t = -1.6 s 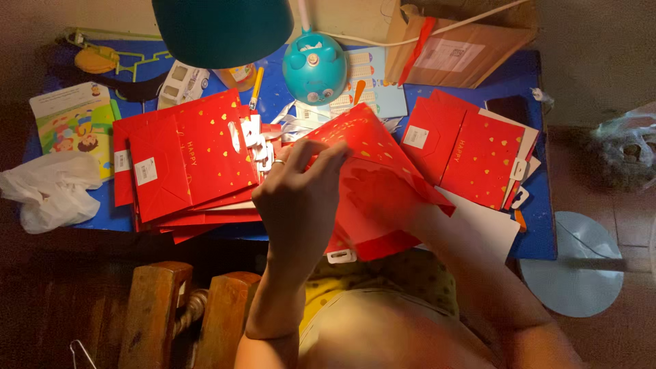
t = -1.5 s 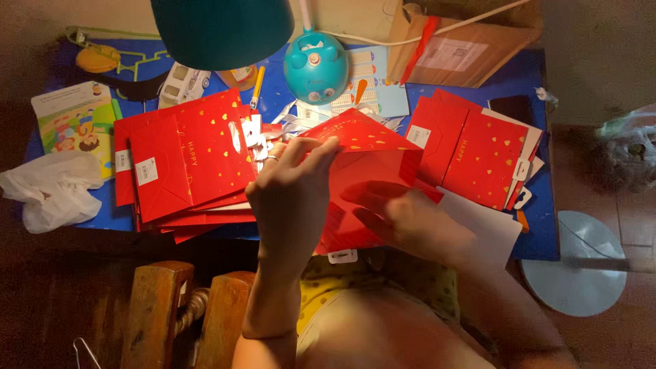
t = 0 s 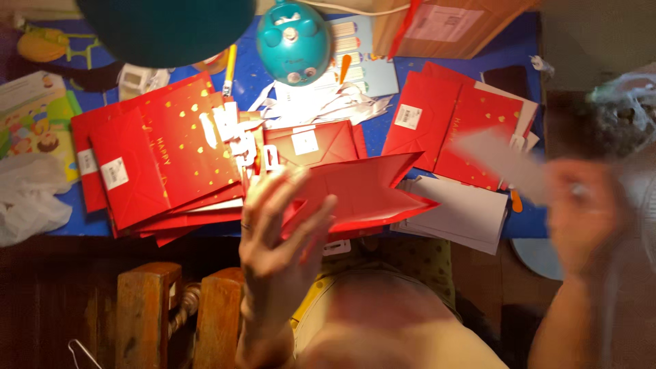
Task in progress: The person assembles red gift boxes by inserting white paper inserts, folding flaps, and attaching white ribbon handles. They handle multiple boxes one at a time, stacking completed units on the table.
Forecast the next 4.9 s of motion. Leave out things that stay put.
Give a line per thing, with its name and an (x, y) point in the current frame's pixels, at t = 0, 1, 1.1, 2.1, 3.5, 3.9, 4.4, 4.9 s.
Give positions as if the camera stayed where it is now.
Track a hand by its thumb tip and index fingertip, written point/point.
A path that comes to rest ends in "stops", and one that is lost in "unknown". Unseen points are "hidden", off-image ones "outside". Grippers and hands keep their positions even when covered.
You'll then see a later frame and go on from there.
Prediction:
red gift bag with gold hearts: (348, 195) (361, 209) (367, 210) (373, 190) (362, 183) (359, 180) (350, 219) (344, 197)
white paper insert: (504, 164) (390, 197) (397, 200) (416, 219) (358, 186) hidden hidden hidden
left hand: (328, 215)/(334, 196) (390, 261)/(351, 245) (384, 270)/(344, 256) (366, 262)/(356, 270) (337, 225)/(260, 154) (324, 214)/(303, 165) (309, 220)/(313, 200) (296, 228)/(307, 209)
right hand: (562, 186)/(560, 185) (423, 187)/(422, 168) (437, 177)/(436, 166) (389, 191)/(376, 177) (432, 227)/(465, 122) (377, 200)/(376, 149) (394, 198)/(390, 181) (399, 184)/(374, 175)

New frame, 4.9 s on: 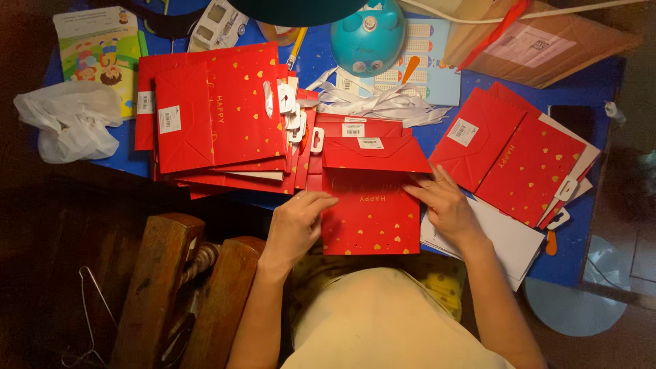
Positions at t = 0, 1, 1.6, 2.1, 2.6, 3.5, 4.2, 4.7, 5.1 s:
red gift bag with gold hearts: (372, 197) (352, 179) (338, 181) stops
red gift bag with gold hearts and hang tabs: (507, 159) (507, 159) (507, 159) (511, 153) (512, 156) (535, 146) (358, 121) (385, 155) (400, 175)
left hand: (317, 214)/(333, 199) (368, 196)/(361, 162) (477, 229)/(495, 200) (489, 215)/(499, 186) (483, 227)/(501, 186) (500, 175)/(487, 174) (355, 134)/(355, 124) (348, 135)/(349, 119) (349, 144)/(352, 129)
right hand: (427, 197)/(405, 182) (385, 194)/(381, 182) (525, 209)/(549, 187) (491, 209)/(514, 181) (477, 209)/(510, 180) (515, 202)/(522, 184) (353, 137)/(346, 122) (441, 223)/(428, 202) (453, 255)/(479, 221)

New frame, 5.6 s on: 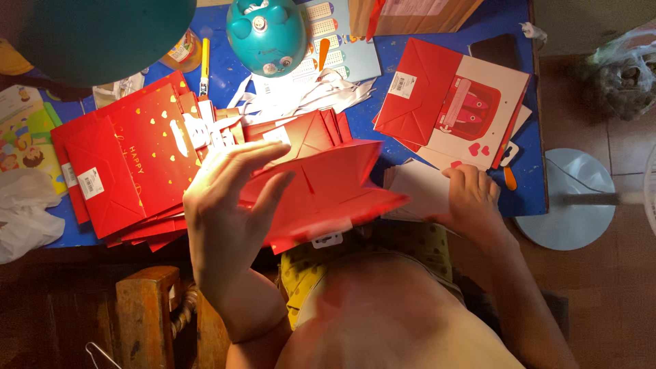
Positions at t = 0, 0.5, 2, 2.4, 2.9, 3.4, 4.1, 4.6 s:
red gift bag with gold hearts and hang tabs: (318, 195) (326, 187) (363, 164) (370, 169) (367, 174) (362, 173) (333, 181) (337, 166)
white paper insert: (420, 192) (469, 145) (330, 203) (342, 214) hidden hidden hidden hidden
left hand: (289, 171)/(279, 146) (309, 206)/(288, 184) (296, 243)/(280, 211) (326, 253)/(314, 221) (314, 255)/(298, 223) (302, 250)/(287, 212) (323, 250)/(223, 183) (314, 204)/(251, 148)
right hand: (426, 219)/(447, 171) (528, 143)/(534, 142) (393, 165)/(396, 157) (382, 174)/(381, 163) (368, 195)/(361, 179) (342, 210)/(329, 192) (451, 230)/(443, 102) (364, 173)/(389, 90)

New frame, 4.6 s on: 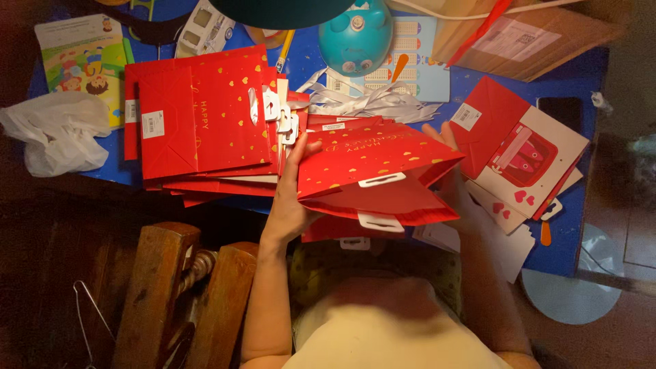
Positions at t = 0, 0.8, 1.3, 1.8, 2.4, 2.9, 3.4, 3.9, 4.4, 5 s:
red gift bag with gold hearts and hang tabs: (377, 174) (362, 136) (357, 185) (369, 182) (377, 183) (356, 180) (350, 181) (333, 183) stops
left hand: (344, 205)/(303, 134) (333, 168)/(301, 133) (306, 165)/(286, 136) (352, 172)/(348, 148) (405, 182)/(385, 143) (372, 175)/(345, 139) (361, 175)/(336, 136) (485, 224)/(500, 181) (527, 207)/(516, 174) (517, 190)/(507, 172)
right hand: (399, 189)/(448, 117) (382, 165)/(381, 158) (405, 168)/(393, 146) (413, 164)/(407, 147) (428, 173)/(433, 149) (365, 190)/(381, 153) (391, 188)/(410, 154) (494, 203)/(534, 176) (515, 212)/(548, 179) (524, 190)/(574, 167)

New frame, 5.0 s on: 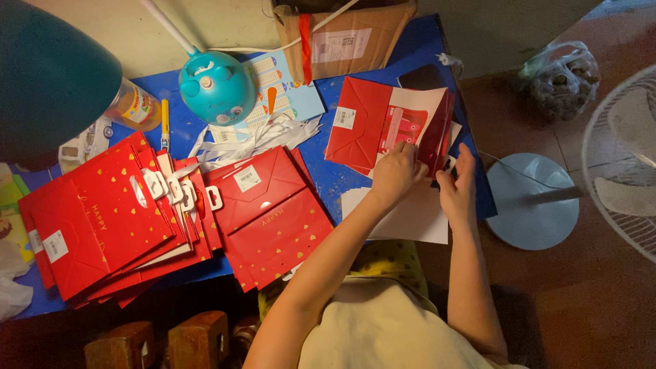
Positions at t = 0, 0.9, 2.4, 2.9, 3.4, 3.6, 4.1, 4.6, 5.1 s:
white 'Packed with Love' gift bag: (390, 127) (367, 142) (307, 179) (267, 176) (272, 180) (270, 174) (267, 172) (252, 179) (282, 181)
white paper insert: (410, 215) (410, 215) (410, 215) (410, 215) (410, 215) (410, 215) (410, 215) (410, 215) (392, 217)
left hand: (434, 157)/(418, 144) (380, 180)/(374, 180) (309, 240)/(316, 227) (252, 189)/(250, 177) (218, 177)/(214, 166) (207, 178)/(196, 172) (268, 203)/(278, 190) (249, 190)/(254, 175) (246, 178)/(261, 150)
right hand: (436, 155)/(464, 119) (410, 183)/(406, 181) (300, 184)/(291, 173) (295, 216)/(277, 199) (427, 203)/(430, 188) (415, 233)/(425, 187) (417, 245)/(413, 190) (427, 240)/(421, 187) (430, 237)/(433, 191)

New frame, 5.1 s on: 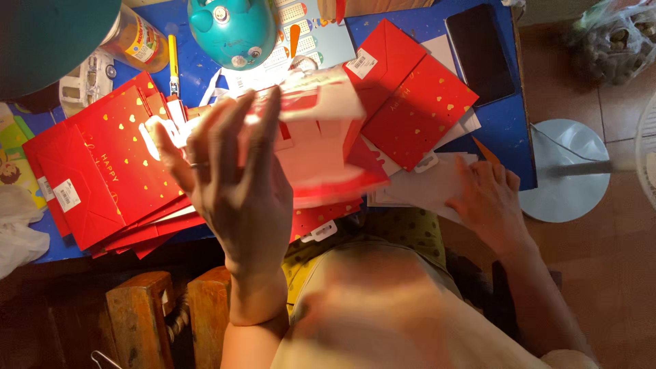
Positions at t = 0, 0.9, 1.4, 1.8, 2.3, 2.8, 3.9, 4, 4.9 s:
white 'Packed with Love' gift bag: (302, 138) (301, 60) (301, 60) (301, 60) (301, 60) (321, 49) (349, 141) (367, 143) (350, 154)
white paper insert: (425, 187) (462, 217) (434, 202) (461, 197) (541, 163) (501, 184) (278, 203) (312, 193) (276, 235)
white paper insert: hidden hidden (399, 190) (421, 192) (415, 174) stops
left hand: (269, 135)/(288, 104) (390, 193)/(396, 187) (382, 185)/(386, 167) (381, 170)/(387, 157) (358, 126)/(357, 108) outside (327, 202)/(323, 203) (338, 215)/(337, 214) (348, 235)/(348, 233)
right hand: (449, 205)/(460, 157) (500, 210)/(493, 204) (452, 187)/(443, 180) (453, 178)/(442, 162) (545, 163)/(536, 165) (507, 165)/(502, 159) (404, 104)/(396, 99) (400, 102)/(404, 103) (345, 142)/(349, 139)

